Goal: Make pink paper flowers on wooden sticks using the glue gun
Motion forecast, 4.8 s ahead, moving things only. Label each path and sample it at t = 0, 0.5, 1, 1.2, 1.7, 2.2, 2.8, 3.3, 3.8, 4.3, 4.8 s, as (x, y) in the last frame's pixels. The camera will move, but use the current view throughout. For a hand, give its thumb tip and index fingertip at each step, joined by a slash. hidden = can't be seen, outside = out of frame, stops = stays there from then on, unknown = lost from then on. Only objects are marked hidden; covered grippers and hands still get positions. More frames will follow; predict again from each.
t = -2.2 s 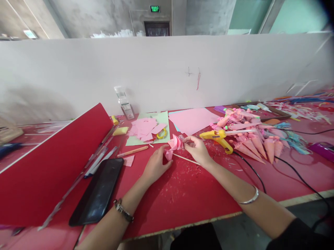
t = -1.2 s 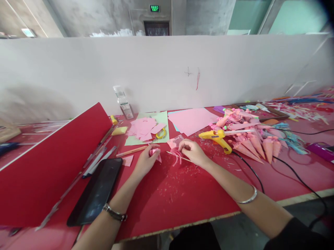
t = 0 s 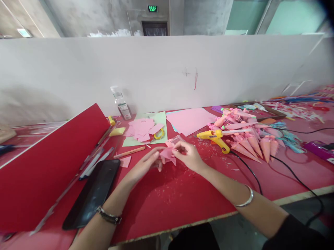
yellow glue gun: (215, 137) (215, 137) (215, 137) (215, 137) (215, 137) (215, 137) (215, 136) (196, 119) (189, 135) stops
bunch of curled pink paper petals: (167, 154) (171, 152) (172, 152) (172, 152) (171, 154) (169, 148) (166, 147) (158, 144) (163, 148) stops
left hand: (160, 154)/(167, 150) (167, 160)/(166, 150) (166, 160)/(167, 151) (167, 160)/(167, 156) (170, 165)/(170, 161) (162, 158)/(163, 159) (158, 159)/(161, 157) (151, 153)/(155, 152) (155, 157)/(160, 155) stops
right hand: (173, 152)/(173, 153) (174, 151)/(176, 150) (174, 149)/(178, 149) (175, 149)/(177, 149) (175, 152)/(176, 151) (183, 148)/(180, 147) (220, 146)/(219, 141) (195, 134)/(199, 127) (189, 148)/(192, 139) stops

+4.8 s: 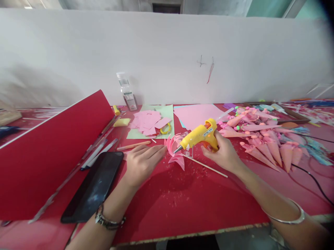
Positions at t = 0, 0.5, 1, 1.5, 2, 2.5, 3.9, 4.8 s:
yellow glue gun: (201, 135) (202, 133) (202, 133) (203, 133) (203, 132) (219, 121) (203, 131) (224, 132)
bunch of curled pink paper petals: (171, 145) (171, 144) (171, 144) (170, 145) (169, 143) (169, 142) (169, 143) (165, 138)
left hand: (162, 154)/(167, 151) (162, 154)/(166, 151) (162, 153)/(166, 150) (162, 153)/(166, 150) (162, 152)/(164, 150) (161, 152)/(164, 150) (162, 153)/(164, 151) (161, 149)/(161, 148)
right hand: (203, 147)/(204, 138) (204, 146)/(205, 138) (205, 144)/(206, 137) (206, 143)/(208, 133) (205, 142)/(210, 132) (212, 136)/(219, 129) (206, 142)/(207, 134) (234, 139)/(231, 134)

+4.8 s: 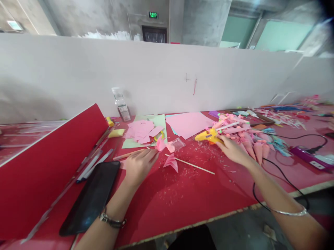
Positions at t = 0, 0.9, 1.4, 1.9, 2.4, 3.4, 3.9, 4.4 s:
bunch of curled pink paper petals: (160, 144) (159, 143) (159, 143) (159, 143) (161, 147) (165, 149) (163, 155) (168, 158)
bunch of curled pink paper petals: (171, 162) (171, 162) (171, 162) (174, 158) (176, 149) (173, 152) (168, 158) (172, 162)
left hand: (157, 154)/(157, 154) (154, 152)/(155, 149) (155, 152)/(155, 150) (155, 152)/(154, 151) (157, 155)/(158, 154) (162, 158)/(162, 157) (161, 157)/(159, 160) (163, 160)/(162, 160)
right hand: (218, 141)/(215, 138) (176, 159)/(171, 157) (173, 157)/(169, 155) (178, 156)/(178, 157) (181, 148)/(179, 148) (178, 151)/(174, 150) (174, 156)/(172, 158) (175, 158)/(173, 160)

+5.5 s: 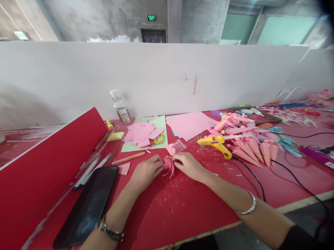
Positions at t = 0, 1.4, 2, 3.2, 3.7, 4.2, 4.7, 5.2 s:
bunch of curled pink paper petals: (170, 169) (169, 169) (167, 169) (168, 159) (168, 159) (169, 159) (169, 162) (169, 159)
left hand: (164, 167)/(161, 169) (165, 167)/(163, 171) (165, 166)/(164, 171) (163, 165)/(165, 163) (162, 165)/(164, 162) (163, 165)/(165, 164) stops

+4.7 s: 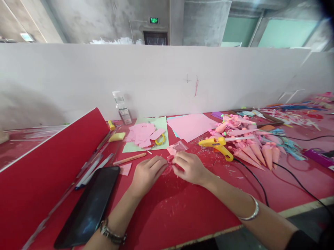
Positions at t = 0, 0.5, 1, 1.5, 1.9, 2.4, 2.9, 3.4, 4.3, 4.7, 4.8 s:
bunch of curled pink paper petals: (170, 160) (169, 159) (169, 159) (169, 160) (166, 163) (165, 164) (166, 161) (165, 158) (161, 156) (164, 163) (163, 163)
bunch of curled pink paper petals: (170, 163) (170, 160) (170, 160) (170, 162) (167, 165) (167, 166) (167, 163) (170, 159) (166, 157) (167, 164) (167, 164)
left hand: (165, 166)/(166, 165) (164, 165)/(166, 166) (164, 166)/(166, 166) (165, 166)/(167, 159) (168, 171)/(168, 151) (167, 171)/(169, 151) (165, 169)/(169, 152) (165, 164)/(168, 151) (162, 164)/(164, 158) (166, 169)/(165, 149) (166, 169)/(164, 148)
right hand: (175, 165)/(172, 165) (174, 164)/(173, 166) (173, 164)/(173, 166) (174, 164)/(171, 165) (173, 164)/(172, 164) (173, 164)/(173, 165) (172, 164)/(173, 162) (171, 167)/(170, 151) (171, 168)/(169, 150) (169, 174)/(165, 151) (168, 175)/(164, 152)

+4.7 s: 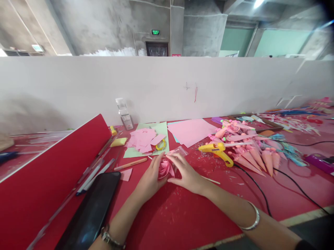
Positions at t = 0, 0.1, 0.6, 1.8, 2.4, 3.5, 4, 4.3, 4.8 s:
bunch of curled pink paper petals: (164, 168) (164, 168) (159, 164) (165, 173) (165, 173) (170, 170) (167, 173) stops
bunch of curled pink paper petals: (168, 169) (168, 170) (164, 161) (168, 175) (168, 174) (173, 172) (169, 173) stops
left hand: (167, 175)/(166, 154) (166, 174)/(165, 153) (162, 167)/(162, 156) (171, 179)/(168, 156) (172, 181)/(170, 158) (171, 188)/(168, 155) (126, 179)/(132, 172) (116, 180)/(123, 174) (125, 170)/(123, 172)
right hand: (169, 180)/(166, 156) (169, 181)/(164, 158) (171, 173)/(170, 155) (169, 188)/(164, 163) (170, 184)/(165, 162) (169, 179)/(168, 167) stops

